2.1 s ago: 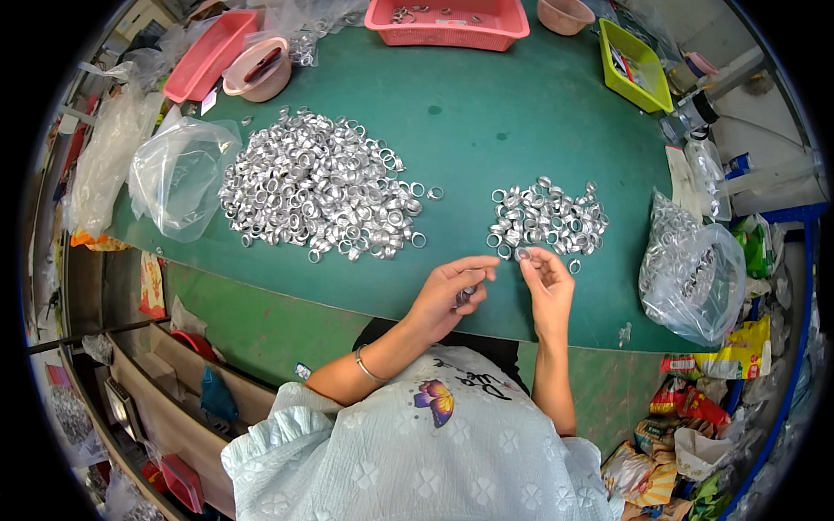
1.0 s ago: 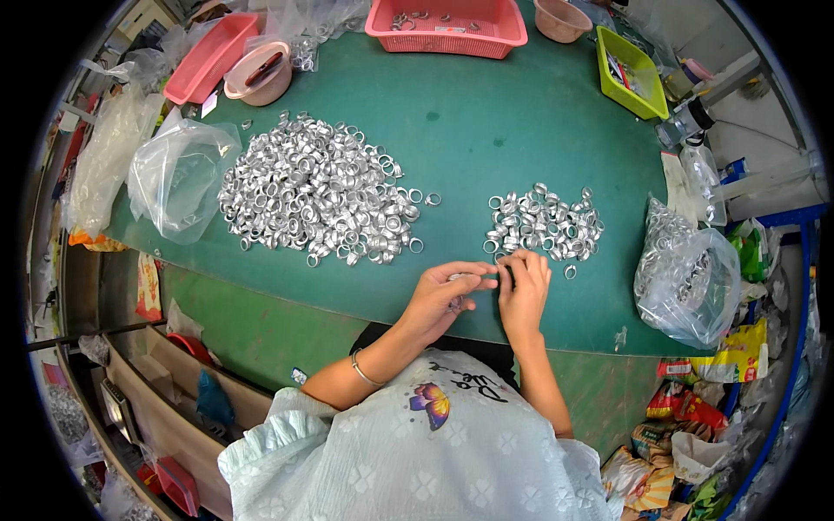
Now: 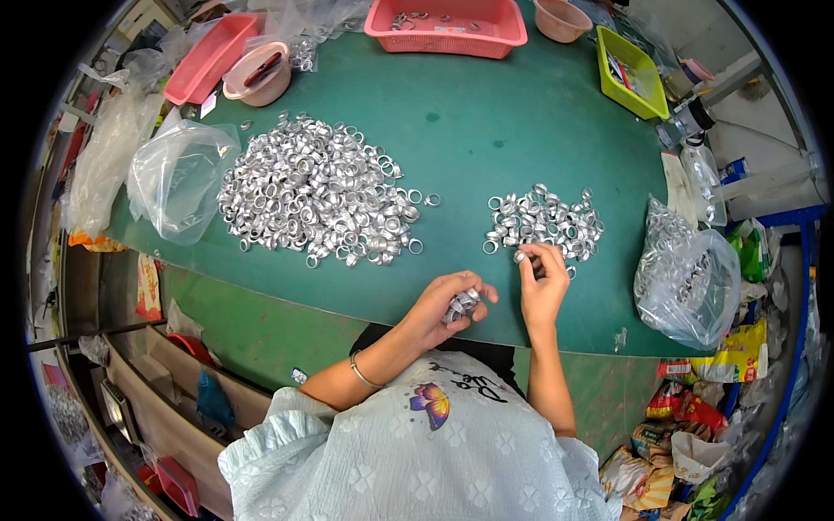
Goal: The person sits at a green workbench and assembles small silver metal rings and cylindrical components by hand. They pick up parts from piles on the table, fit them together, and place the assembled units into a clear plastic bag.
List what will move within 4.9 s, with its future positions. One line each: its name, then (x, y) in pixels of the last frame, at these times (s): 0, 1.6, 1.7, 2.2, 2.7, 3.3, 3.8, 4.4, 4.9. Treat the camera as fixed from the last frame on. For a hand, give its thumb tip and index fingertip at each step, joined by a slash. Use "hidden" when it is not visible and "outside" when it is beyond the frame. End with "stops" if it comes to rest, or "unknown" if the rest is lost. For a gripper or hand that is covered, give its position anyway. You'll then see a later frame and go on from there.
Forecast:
handful of silver rings: (463, 305) (474, 294) (477, 289) (476, 300) (473, 291) (475, 289) (474, 288) (473, 307) (476, 295)
silver ring: (520, 257) (509, 282) (501, 284) hidden hidden hidden hidden hidden hidden
silver ring: hidden hidden (512, 242) (514, 242) (517, 271) (500, 285) hidden hidden hidden
silver ring: hidden hidden hidden hidden hidden hidden (527, 250) (529, 253) (522, 281)
left hand: (476, 276)/(488, 284) (492, 288)/(498, 276) (495, 294)/(500, 280) (480, 274)/(499, 284) (492, 284)/(502, 274) (498, 293)/(504, 283) (492, 290)/(498, 280) (473, 269)/(497, 284) (493, 289)/(503, 279)
right hand: (520, 258)/(524, 247) (503, 293)/(511, 290) (502, 297)/(509, 291) (520, 249)/(525, 239) (524, 273)/(514, 274) (504, 295)/(510, 284) (522, 259)/(535, 242) (523, 259)/(532, 249) (517, 292)/(526, 270)

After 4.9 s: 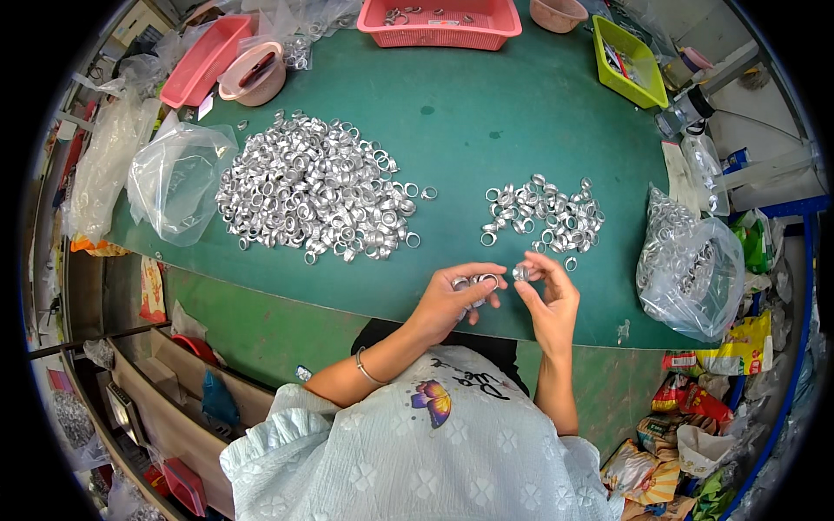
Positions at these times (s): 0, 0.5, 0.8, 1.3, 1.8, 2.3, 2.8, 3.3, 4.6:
handful of silver rings: (474, 288) (474, 290) (486, 300) (476, 294) (478, 289) (478, 290) (471, 292) (357, 203) hidden
silver ring: (521, 272) (517, 287) (505, 295) hidden hidden hidden hidden hidden hidden
silver ring: hidden (544, 264) (544, 264) (539, 263) (526, 289) (518, 294) (492, 278) hidden hidden
left hand: (491, 281)/(502, 271) (501, 296)/(506, 278) (509, 304)/(514, 284) (491, 290)/(506, 280) (502, 292)/(510, 280) (505, 300)/(511, 281) (488, 280)/(496, 270) (377, 202)/(371, 193) (387, 233)/(387, 205)
right hand: (516, 284)/(525, 261) (532, 282)/(510, 288) (520, 287)/(506, 296) (538, 272)/(548, 260) (518, 301)/(529, 278) (511, 303)/(521, 282) (505, 303)/(508, 278) (563, 267)/(567, 255) (575, 220)/(583, 218)

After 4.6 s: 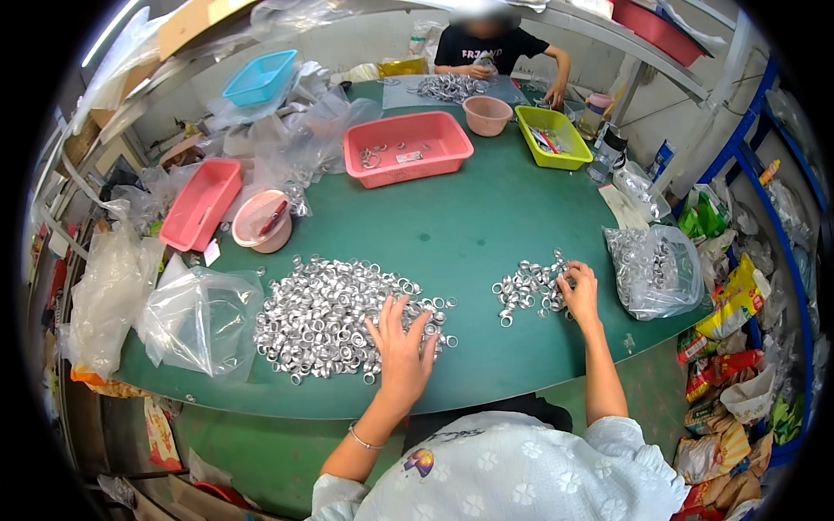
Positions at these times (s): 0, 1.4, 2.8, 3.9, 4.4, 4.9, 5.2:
handful of silver rings: hidden (562, 349) (553, 340) (558, 329) (548, 337) (555, 329) (556, 327)
left hand: (435, 339)/(430, 317) (560, 353)/(563, 339) (555, 330)/(561, 328) (575, 329)/(572, 311) (553, 314)/(562, 323) (571, 320)/(569, 313) (575, 318)/(575, 312)
right hand: (558, 282)/(563, 278) (575, 334)/(568, 321) (573, 325)/(575, 314) (581, 319)/(569, 322) (575, 309)/(578, 298) (578, 322)/(583, 304) (583, 319)/(585, 301)

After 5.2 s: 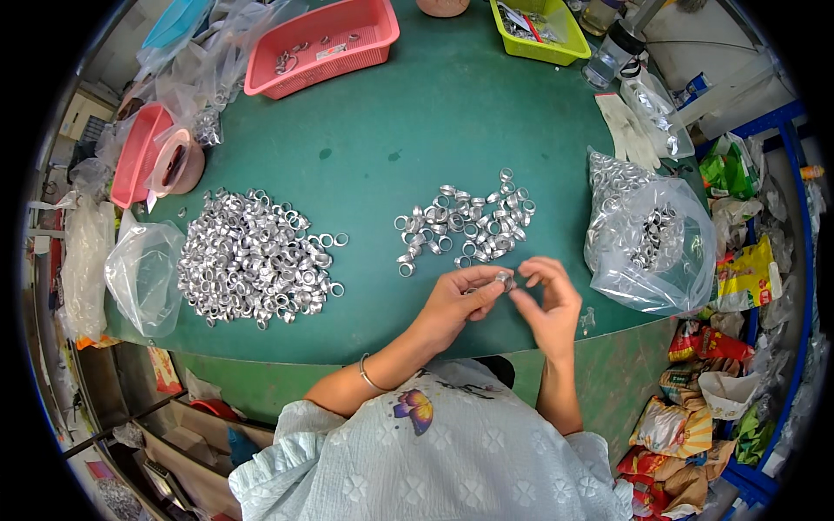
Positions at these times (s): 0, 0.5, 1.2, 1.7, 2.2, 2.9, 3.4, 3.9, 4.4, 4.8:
silver ring: hidden (528, 244) (494, 275) hidden hidden hidden hidden hidden hidden hidden
silver ring: hidden hidden hidden (524, 237) (490, 270) hidden hidden hidden hidden hidden
silver ring: hidden (529, 206) (529, 206) (529, 206) (529, 206) (518, 273) (501, 278) hidden hidden hidden
silver ring: hidden hidden hidden hidden hidden hidden hidden (527, 212) (511, 269) (492, 270)
left hand: (500, 287)/(508, 273) (479, 273)/(492, 277) (487, 267)/(503, 268) (489, 273)/(505, 268) (482, 263)/(495, 265) (502, 287)/(504, 262) (495, 285)/(503, 277) (477, 269)/(495, 280) (498, 285)/(493, 260) (488, 287)/(495, 267)
right hand: (516, 286)/(524, 263) (530, 250)/(529, 248) (514, 270)/(516, 257) (529, 243)/(532, 228) (539, 234)/(539, 212) (533, 260)/(519, 271) (526, 249)/(518, 252) (533, 221)/(527, 197) (520, 269)/(515, 243) (532, 232)/(532, 215)

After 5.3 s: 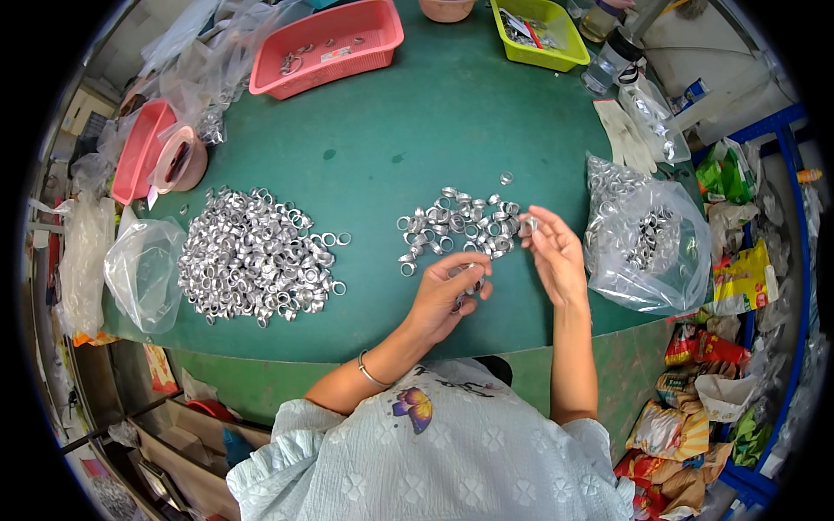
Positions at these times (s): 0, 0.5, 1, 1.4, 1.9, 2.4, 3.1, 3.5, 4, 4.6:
handful of silver rings: (467, 289) (469, 274) (468, 289) (471, 298) (473, 292) (467, 282) (464, 287) (467, 290) (473, 289) (315, 217)
silver ring: (529, 224) (504, 263) (484, 273) hidden hidden hidden hidden hidden hidden hidden
silver ring: hidden hidden hidden (525, 236) (520, 259) (503, 269) (498, 278) (500, 282) (494, 281) hidden
silver ring: hidden hidden hidden hidden (524, 250) (522, 260) (519, 276) (520, 278) (505, 275) hidden
left hand: (480, 268)/(488, 259) (495, 275)/(498, 258) (468, 260)/(488, 259) (469, 270)/(482, 267) (482, 267)/(492, 259) (495, 282)/(499, 266) (494, 291)/(493, 268) (498, 298)/(493, 276) (502, 294)/(502, 269) (324, 219)/(323, 205)
right hand: (532, 232)/(529, 209) (506, 278)/(518, 246) (526, 230)/(523, 205) (526, 244)/(529, 227) (532, 252)/(525, 246) (503, 290)/(507, 278) (526, 278)/(518, 259) (525, 276)/(515, 264) (508, 280)/(506, 277) (496, 284)/(489, 274)

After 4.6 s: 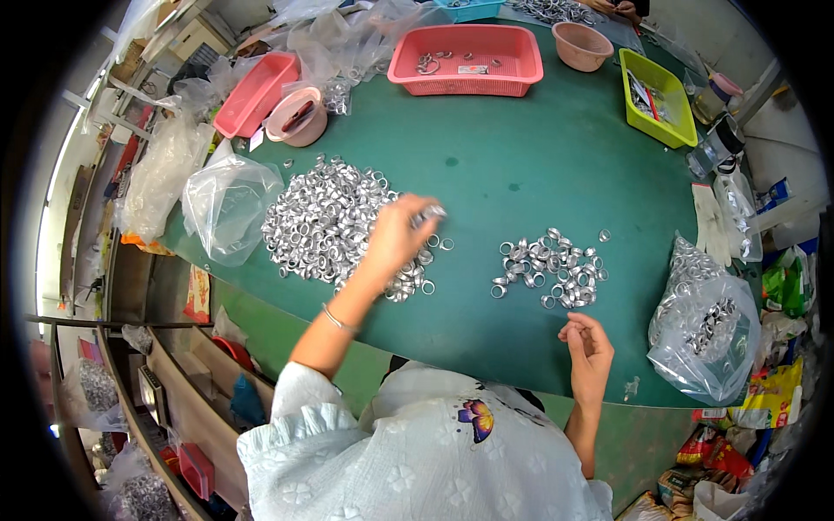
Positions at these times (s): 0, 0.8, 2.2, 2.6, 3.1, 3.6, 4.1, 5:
silver ring: (605, 236) (606, 236) (562, 307) (569, 318) (566, 322) (555, 327) (539, 338) (531, 323)
silver ring: hidden hidden (601, 278) (579, 324) (577, 333) hidden hidden hidden
left hand: (435, 220)/(438, 207) (388, 216)/(399, 201) (553, 316)/(563, 302) (558, 332)/(570, 306) (558, 333)/(569, 317) (550, 317)/(561, 321) (553, 321)/(562, 326) (541, 302)/(549, 321)
right hand: (571, 329)/(568, 318) (614, 258)/(614, 238) (603, 287)/(609, 268) (588, 330)/(579, 309) (582, 342)/(574, 321) (581, 325)/(591, 309) (592, 318)/(596, 306) (571, 321)/(582, 309)

